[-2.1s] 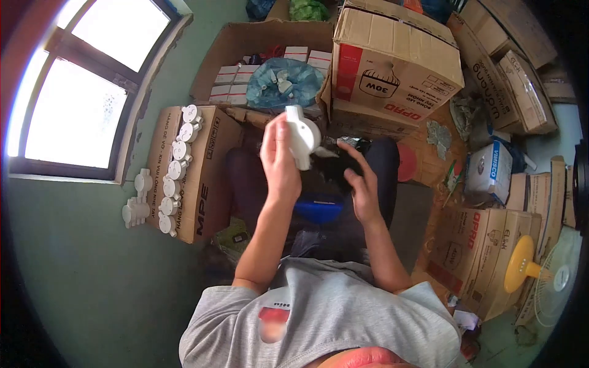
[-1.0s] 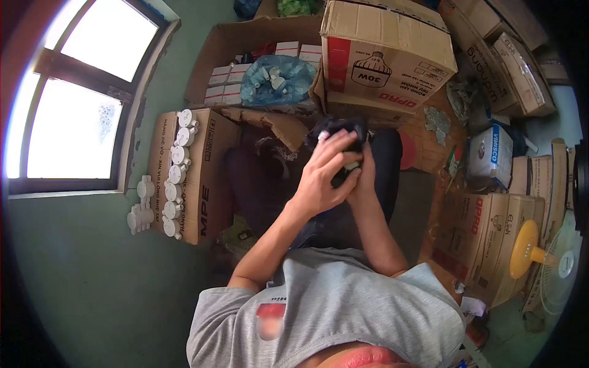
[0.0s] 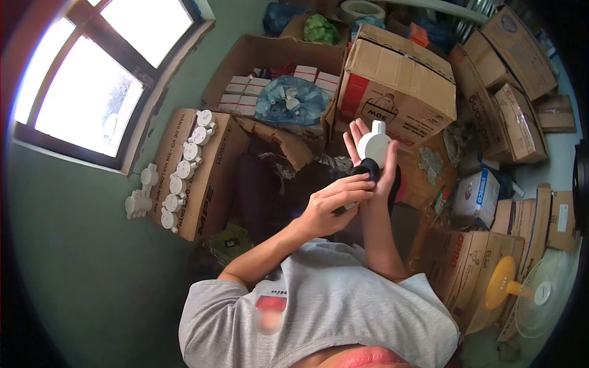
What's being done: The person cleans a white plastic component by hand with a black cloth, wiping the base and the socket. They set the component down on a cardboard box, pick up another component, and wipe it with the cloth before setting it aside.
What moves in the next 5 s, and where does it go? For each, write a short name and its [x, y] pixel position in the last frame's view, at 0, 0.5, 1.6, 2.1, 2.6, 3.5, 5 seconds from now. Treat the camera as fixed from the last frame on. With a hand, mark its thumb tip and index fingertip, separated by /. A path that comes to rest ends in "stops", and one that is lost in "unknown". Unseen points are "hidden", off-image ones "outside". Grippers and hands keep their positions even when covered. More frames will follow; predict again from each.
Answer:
black cloth: [366, 171] [332, 143] [307, 187] [275, 192] [209, 156] [294, 203] hidden
round white plastic junction box: [374, 147] [355, 158] [363, 169] [278, 175] [200, 115] stops
round white plastic junction box: [149, 177] [149, 177] [149, 177] [149, 177] [149, 177] [147, 172] [419, 189]
left hand: [353, 197]/[369, 187] [329, 177]/[336, 152] [327, 196]/[329, 178] [291, 195]/[268, 156] [211, 121]/[193, 110] [159, 169]/[147, 162] [428, 187]/[426, 186]
right hand: [398, 143]/[365, 123] [373, 151]/[348, 146] [384, 161]/[360, 146] [306, 184]/[302, 176] [310, 193]/[306, 181] [305, 175]/[295, 176] [426, 298]/[428, 292]

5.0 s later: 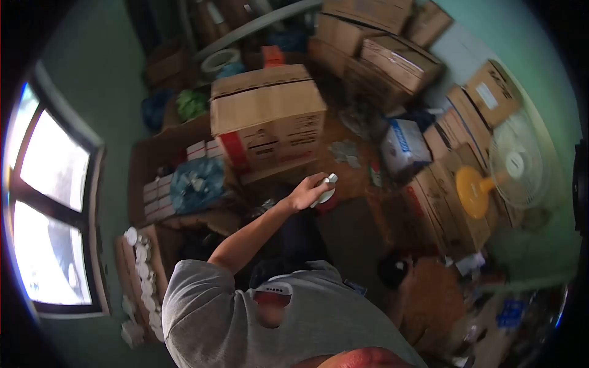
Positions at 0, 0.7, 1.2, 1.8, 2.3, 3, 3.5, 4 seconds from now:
black cloth: hidden [121, 198] [199, 235] [276, 217] [207, 230] [230, 229] [245, 217] [256, 215]
round white plastic junction box: [325, 190] outside [151, 350] [268, 205] [248, 199] [246, 207] [256, 195] [250, 187]
left hand: [328, 183]/[329, 183] outside [150, 351]/[136, 338] [258, 201]/[256, 187] [215, 233]/[209, 226] [229, 241]/[229, 228] [249, 234]/[244, 216] [253, 228]/[252, 202]
right hand: [407, 261]/[405, 254] [124, 208]/[116, 201] [193, 243]/[185, 234] [275, 198]/[270, 194] [265, 175]/[242, 191] [255, 186]/[239, 191] [274, 170]/[254, 173] [263, 167]/[251, 169]

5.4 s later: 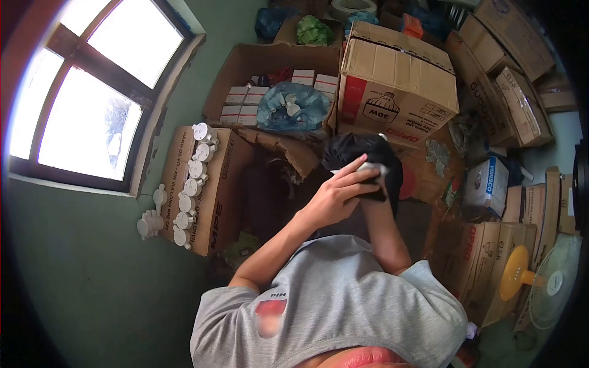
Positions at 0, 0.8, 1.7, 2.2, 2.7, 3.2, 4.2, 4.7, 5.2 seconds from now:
black cloth: [361, 156] [334, 151] [343, 175] [345, 171] [313, 158] [322, 160] [292, 168] [295, 163] [414, 196]
round white plastic junction box: [373, 169] [349, 155] [353, 160] [350, 156] [355, 168] [326, 172] [293, 169] [285, 164] [194, 165]
left hand: [350, 195]/[372, 185] [333, 170]/[341, 152] [336, 190]/[349, 170] [337, 186]/[352, 169] [318, 167]/[317, 139] [330, 190]/[325, 151] [281, 166]/[307, 158] [278, 166]/[291, 156] [196, 165]/[190, 163]
right hand: [365, 150]/[358, 148] [372, 144]/[354, 141] [358, 153]/[352, 152] [361, 149]/[351, 147] [366, 148]/[348, 147] [337, 155]/[322, 155] [298, 179]/[290, 153] [304, 175]/[301, 165] [476, 176]/[459, 170]

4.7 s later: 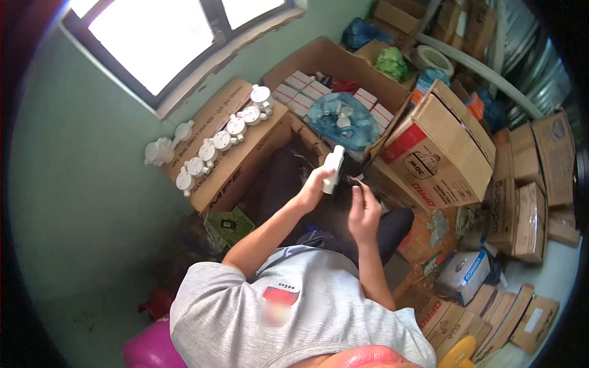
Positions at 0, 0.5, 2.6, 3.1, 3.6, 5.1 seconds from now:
black cloth: [350, 175] [431, 251] hidden hidden hidden [365, 148]
round white plastic junction box: [332, 169] [240, 121] [249, 112] stops
round white plastic junction box: [183, 132] [183, 132] hidden hidden hidden [348, 152]
left hand: [330, 168]/[342, 165] [245, 123]/[237, 117] unknown
right hand: [354, 189]/[353, 179] [485, 257]/[475, 247] unknown

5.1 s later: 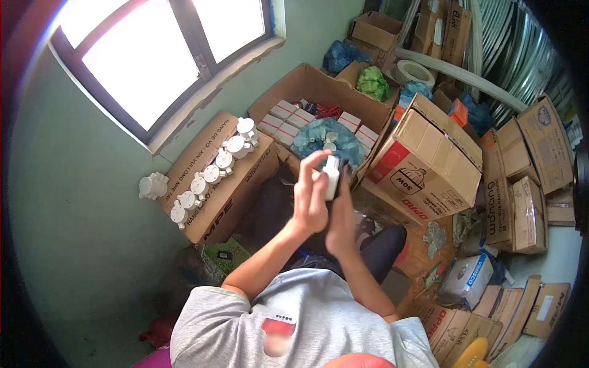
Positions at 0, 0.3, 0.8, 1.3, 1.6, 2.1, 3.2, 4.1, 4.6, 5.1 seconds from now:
black cloth: [343, 173] [346, 176] [350, 196] [348, 176] [333, 173] hidden [345, 214] [319, 217] [318, 219] [317, 222]
round white plastic junction box: [330, 178] [336, 195] [335, 202] [338, 184] [343, 177] [355, 190] [339, 213] [221, 161] [221, 157] [223, 157]
left hand: [320, 178]/[326, 158] [323, 196]/[334, 161] [308, 184]/[336, 179] [342, 182]/[345, 156] [344, 183]/[351, 163] [360, 206]/[368, 198] [331, 216]/[331, 194] [228, 168]/[213, 158] [223, 160]/[205, 155] [156, 190]/[140, 180]
right hand: [328, 209]/[333, 179] [352, 189]/[340, 168] [355, 203]/[345, 180] [361, 191]/[351, 168] [352, 191]/[338, 193] [364, 206]/[350, 195] [349, 204]/[342, 196] [328, 212]/[325, 207] [337, 209]/[329, 208] [337, 210]/[328, 209]

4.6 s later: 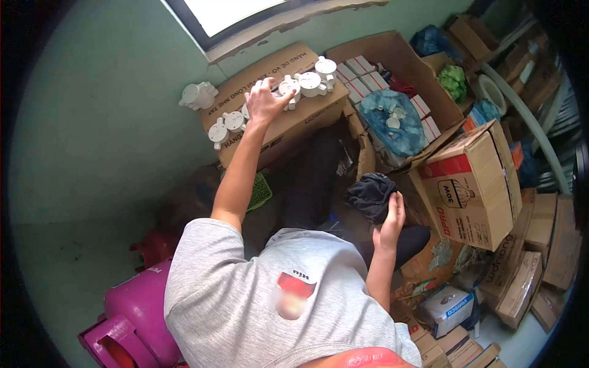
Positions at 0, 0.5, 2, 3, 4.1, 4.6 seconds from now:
black cloth: [372, 196] [369, 198] [406, 223] [409, 233] [433, 221] [418, 209]
round white plastic junction box: [194, 95] [194, 94] [421, 205] [434, 217] [423, 229] hidden
left hand: [291, 93]/[272, 80] [200, 101]/[186, 86] [426, 204]/[433, 185] [395, 224]/[418, 228] [407, 225]/[428, 224] [400, 233]/[424, 206]
right hand: [394, 194]/[387, 190] [394, 196]/[386, 190] [437, 207]/[424, 186] [451, 221]/[442, 196] [451, 224]/[442, 193] [442, 208]/[428, 180]

